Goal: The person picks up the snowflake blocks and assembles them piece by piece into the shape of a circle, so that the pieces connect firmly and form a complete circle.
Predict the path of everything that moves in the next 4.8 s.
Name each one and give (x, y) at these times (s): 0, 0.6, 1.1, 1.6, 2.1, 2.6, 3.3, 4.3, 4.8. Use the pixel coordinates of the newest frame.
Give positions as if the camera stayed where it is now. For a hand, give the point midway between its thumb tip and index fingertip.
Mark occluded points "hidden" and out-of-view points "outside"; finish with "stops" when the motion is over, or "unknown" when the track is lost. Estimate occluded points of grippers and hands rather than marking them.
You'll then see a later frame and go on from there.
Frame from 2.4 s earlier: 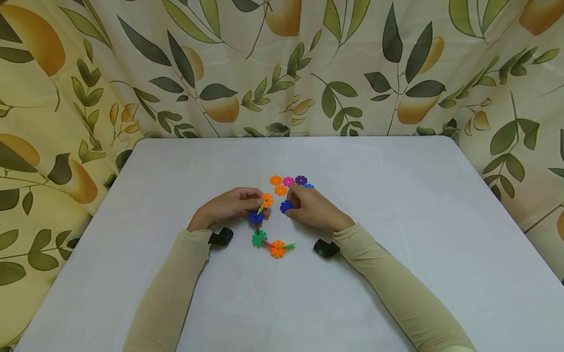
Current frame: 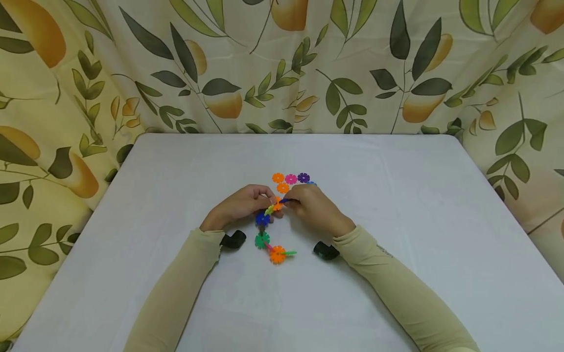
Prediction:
orange snowflake block: (283, 188) (283, 188) (283, 188) (287, 194) (295, 197) (298, 190) (292, 194) (285, 195) (282, 189)
right hand: (295, 204) (299, 189) (298, 200) (297, 196) (308, 197) (309, 188) (303, 191) (297, 193) (311, 179)

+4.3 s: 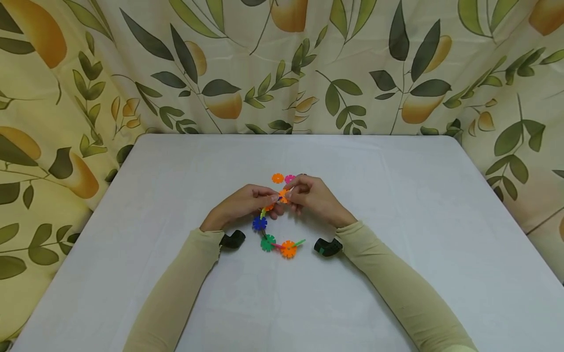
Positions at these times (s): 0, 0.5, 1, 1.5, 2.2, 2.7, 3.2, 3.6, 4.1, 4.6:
light blue snowflake block: (310, 185) (310, 185) (310, 185) (310, 187) (312, 187) (310, 185) (302, 187) (294, 191) (289, 195) (287, 198)
right hand: (296, 194) (311, 179) (319, 182) (321, 186) (322, 187) (321, 187) (312, 190) (305, 195) (300, 199) (297, 201)

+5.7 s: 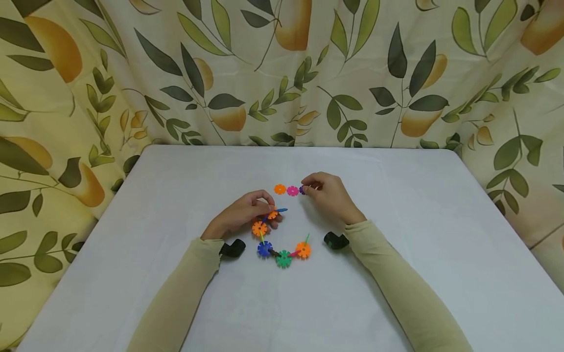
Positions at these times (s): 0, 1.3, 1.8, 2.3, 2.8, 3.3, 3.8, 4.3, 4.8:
purple snowflake block: (303, 190) (308, 191) (311, 192) (308, 195) (295, 201) (288, 203) (284, 204) stops
right hand: (313, 186) (319, 193) (320, 193) (317, 192) (304, 198) (298, 199) (294, 200) (292, 202) (296, 190)

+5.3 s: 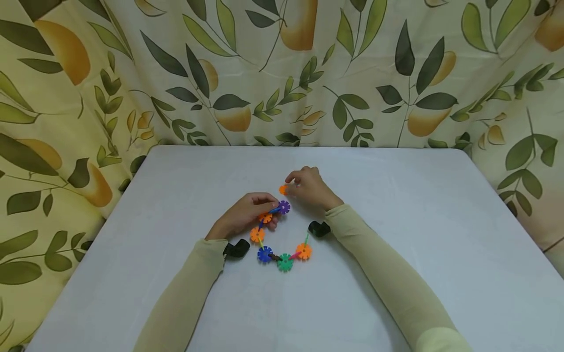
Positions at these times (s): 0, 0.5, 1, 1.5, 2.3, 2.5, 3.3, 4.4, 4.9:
orange snowflake block: (284, 190) (285, 190) (290, 193) (292, 199) (292, 204) (289, 206) (287, 206) stops
right hand: (296, 187) (296, 190) (303, 193) (306, 200) (306, 205) (304, 207) (301, 209) (295, 199) (304, 190)

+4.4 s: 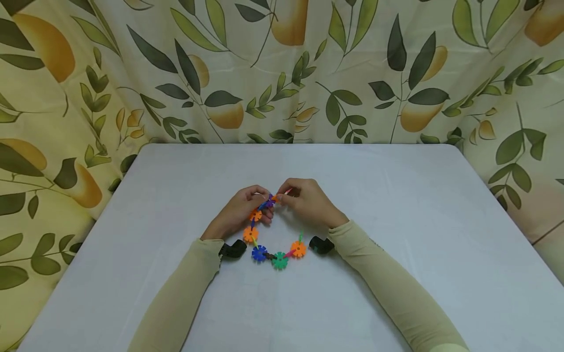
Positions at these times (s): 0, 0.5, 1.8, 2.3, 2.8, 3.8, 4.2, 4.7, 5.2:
multicolored snowflake block chain: (268, 256) (268, 257) (268, 257) (268, 257) (268, 256) (268, 257) (270, 252) (274, 239) (295, 234)
dark blue snowflake block: (252, 225) (252, 226) (250, 227) (250, 227) (250, 228) (250, 228) (249, 224) (249, 218) (264, 224)
orange snowflake block: (277, 198) (279, 201) (276, 203) (277, 203) (278, 203) (277, 203) (272, 194) (264, 186) (267, 189)
pink snowflake block: (289, 188) (289, 188) (302, 199) (295, 200) (288, 203) (284, 202) (280, 193) (271, 183) (273, 184)
left hand: (280, 197) (283, 197) (282, 200) (283, 200) (284, 202) (284, 201) (280, 194) (272, 186) (275, 187)
right hand: (289, 196) (298, 187) (312, 196) (304, 198) (298, 201) (295, 199) (301, 196) (304, 218) (309, 204)

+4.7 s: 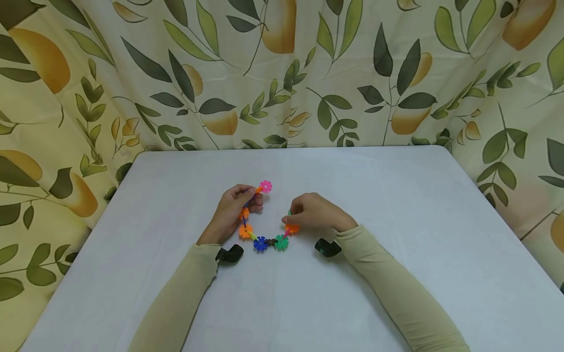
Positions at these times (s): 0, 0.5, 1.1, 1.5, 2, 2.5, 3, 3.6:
multicolored snowflake block chain: (270, 242) (291, 237) (296, 236) (296, 235) (296, 235) (296, 237) (296, 235) (294, 232)
dark blue snowflake block: (244, 222) (259, 227) (263, 239) (263, 241) (264, 241) (263, 242) (263, 241) (260, 231)
orange snowflake block: (246, 212) (252, 220) (255, 233) (254, 235) (255, 235) (255, 237) (255, 235) (256, 223)
light blue snowflake block: hidden (255, 209) (255, 221) (255, 223) (256, 223) (256, 225) (256, 224) (258, 212)
purple snowflake block: hidden (257, 203) (257, 212) (258, 214) (258, 215) (258, 216) (257, 214) (263, 205)
orange snowflake block: (259, 191) (262, 193) (262, 205) (264, 206) (265, 206) (265, 207) (264, 206) (272, 200)
pink snowflake block: (265, 187) (267, 188) (270, 198) (272, 201) (273, 201) (272, 204) (272, 201) (281, 198)
left hand: (266, 190) (269, 191) (276, 199) (278, 201) (279, 201) (279, 203) (279, 202) (264, 210)
right hand: (299, 220) (303, 207) (296, 205) (294, 206) (293, 206) (292, 207) (291, 206) (297, 203)

